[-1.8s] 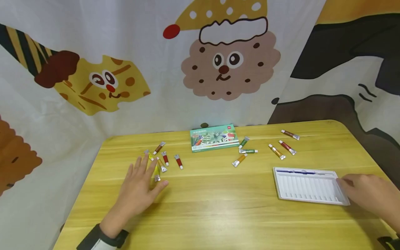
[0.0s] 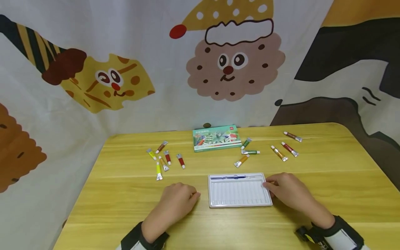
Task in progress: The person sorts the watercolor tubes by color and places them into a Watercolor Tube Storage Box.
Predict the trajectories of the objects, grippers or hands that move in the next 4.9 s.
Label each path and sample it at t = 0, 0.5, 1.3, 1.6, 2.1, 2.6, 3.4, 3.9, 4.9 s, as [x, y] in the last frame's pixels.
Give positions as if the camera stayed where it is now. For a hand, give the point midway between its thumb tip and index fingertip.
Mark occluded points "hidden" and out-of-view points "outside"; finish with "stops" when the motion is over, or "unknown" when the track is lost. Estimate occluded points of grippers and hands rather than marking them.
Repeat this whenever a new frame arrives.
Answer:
white plastic paint tube tray: [239, 190] [227, 189] stops
yellow paint tube: [159, 170] [159, 170] [159, 170] [158, 168] [158, 167] [159, 168] [156, 164] [169, 159] hidden
left hand: [199, 200] [199, 200] [178, 178] [161, 173] [162, 175] [160, 175] [159, 172] [171, 162] [203, 193]
right hand: [266, 187] [255, 187] [250, 186] [251, 186] [251, 186] [250, 186] [252, 186] stops

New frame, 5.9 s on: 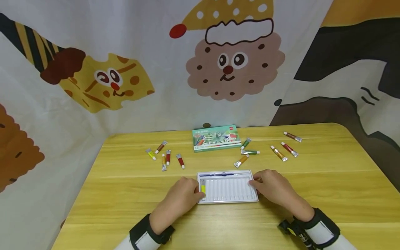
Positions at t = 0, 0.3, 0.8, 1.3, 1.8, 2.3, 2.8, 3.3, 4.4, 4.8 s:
lemon yellow paint tube: [151, 154] [151, 154] [151, 154] [151, 154] [151, 154] [151, 154] [152, 158] [153, 162] [183, 167] hidden
left hand: [203, 199] [204, 197] [202, 197] [203, 197] [201, 187] [170, 166] [155, 157] [152, 164] [184, 169] [205, 191]

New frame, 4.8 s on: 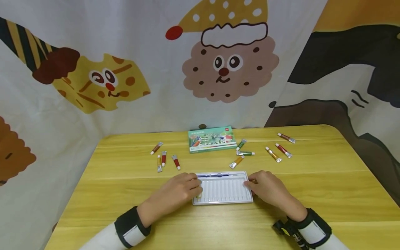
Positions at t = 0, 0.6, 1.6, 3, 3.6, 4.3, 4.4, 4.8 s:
left hand: [200, 192] [204, 200] [202, 198] [201, 197] [197, 181] [174, 162] [170, 161] [161, 164]

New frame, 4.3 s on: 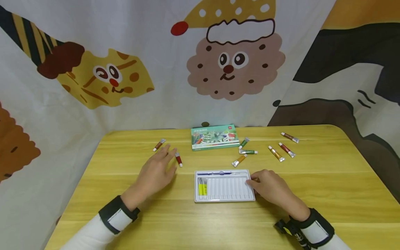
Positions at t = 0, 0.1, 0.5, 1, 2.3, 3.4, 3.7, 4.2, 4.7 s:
orange-yellow paint tube: [162, 159] [162, 159] [161, 158] [163, 157] [169, 154] [208, 191] hidden hidden hidden
left hand: [177, 160] [172, 158] [164, 162] [161, 165] [172, 156] [210, 190] [211, 194] stops

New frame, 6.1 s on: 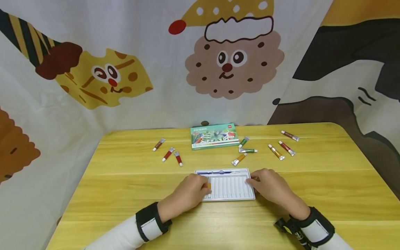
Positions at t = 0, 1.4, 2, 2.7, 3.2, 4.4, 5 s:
ochre paint tube: [239, 159] [239, 159] [241, 159] [246, 159] [243, 154] [213, 175] hidden
left hand: [212, 194] [224, 165] [239, 163] [245, 162] [241, 157] [215, 177] [215, 194]

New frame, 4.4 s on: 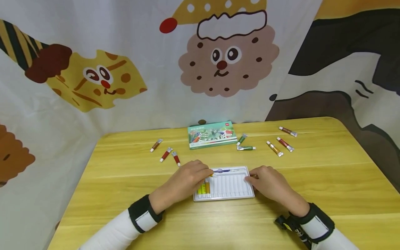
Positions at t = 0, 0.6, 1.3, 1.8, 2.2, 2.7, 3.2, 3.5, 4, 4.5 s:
ochre paint tube: [211, 174] hidden hidden [212, 187] stops
left hand: [213, 177] [214, 194] [214, 195] [211, 186] [215, 191] [215, 192] [199, 184] [196, 188] stops
right hand: [248, 180] [248, 180] [249, 180] [249, 180] [248, 180] [248, 180] [248, 180] [249, 180] [258, 166] [276, 150]

